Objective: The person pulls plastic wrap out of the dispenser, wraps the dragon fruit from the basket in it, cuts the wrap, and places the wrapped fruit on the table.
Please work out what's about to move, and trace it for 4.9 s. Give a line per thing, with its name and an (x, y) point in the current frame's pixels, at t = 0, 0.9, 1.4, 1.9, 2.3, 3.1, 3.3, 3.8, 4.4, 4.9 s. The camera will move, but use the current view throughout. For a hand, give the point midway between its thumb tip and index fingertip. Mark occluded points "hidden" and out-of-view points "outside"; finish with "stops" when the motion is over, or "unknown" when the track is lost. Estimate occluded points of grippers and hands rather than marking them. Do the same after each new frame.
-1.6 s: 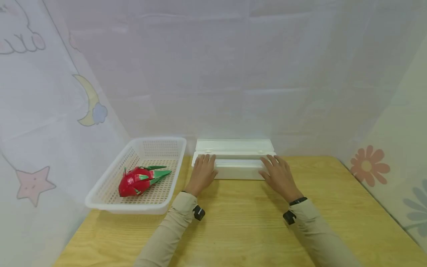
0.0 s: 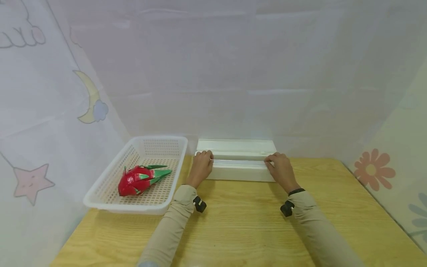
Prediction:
left hand: (217, 161) (217, 160) (217, 156) (217, 154) (217, 152) (216, 150) (216, 149) (216, 148) stops
right hand: (270, 163) (273, 159) (274, 158) (276, 157) (277, 156) (280, 153) (280, 153) (282, 151) (285, 149) (287, 148)

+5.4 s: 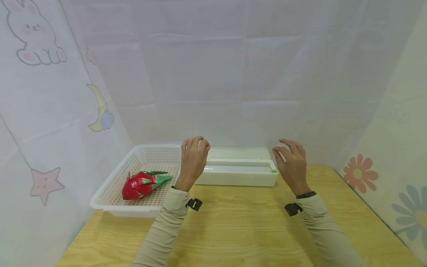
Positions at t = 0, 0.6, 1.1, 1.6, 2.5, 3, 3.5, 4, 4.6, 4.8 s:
clear plastic wrap sheet: (240, 159) (240, 158) (240, 156) (240, 156) (241, 157) (241, 159) (241, 161) (241, 165) (241, 169) (240, 171)
left hand: (213, 148) (213, 147) (211, 146) (211, 144) (209, 148) (208, 151) (207, 157) (208, 164) (207, 171) (207, 176)
right hand: (279, 150) (281, 149) (282, 147) (284, 147) (288, 150) (290, 154) (291, 158) (291, 166) (292, 174) (293, 178)

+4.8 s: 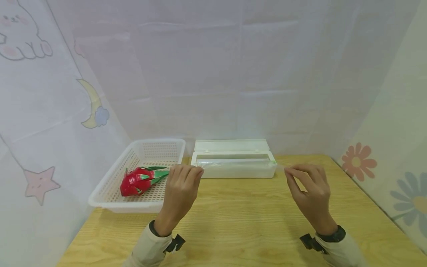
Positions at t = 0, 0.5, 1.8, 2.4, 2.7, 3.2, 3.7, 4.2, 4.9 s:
clear plastic wrap sheet: (240, 166) (240, 171) (239, 178) (238, 180) (238, 181) (237, 183) (237, 186) (237, 189) (237, 194)
left hand: (205, 172) (204, 181) (204, 192) (202, 195) (203, 197) (204, 201) (206, 208) (206, 213) (210, 222)
right hand: (293, 172) (295, 181) (290, 192) (286, 197) (284, 198) (283, 202) (279, 207) (278, 211) (273, 221)

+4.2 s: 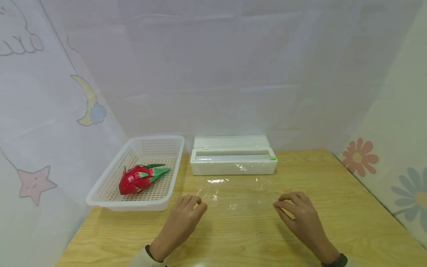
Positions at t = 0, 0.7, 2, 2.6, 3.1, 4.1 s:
clear plastic wrap sheet: (238, 187) (237, 192) (237, 195) stops
left hand: (207, 212) (211, 221) (204, 226) (206, 225) (208, 224) (201, 221)
right hand: (280, 209) (275, 219) (273, 223) (274, 221) (275, 218) (275, 227)

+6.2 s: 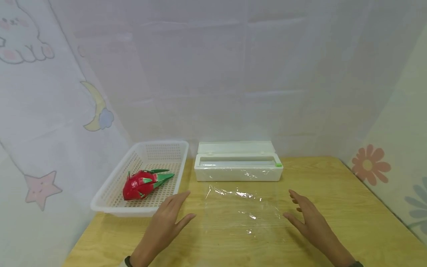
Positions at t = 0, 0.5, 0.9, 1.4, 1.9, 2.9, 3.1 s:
left hand: (196, 205) (192, 202) (189, 199) (183, 196) (181, 194) (172, 183) (172, 182)
right hand: (292, 204) (294, 202) (295, 199) (298, 197) (299, 192) (296, 182) (295, 179)

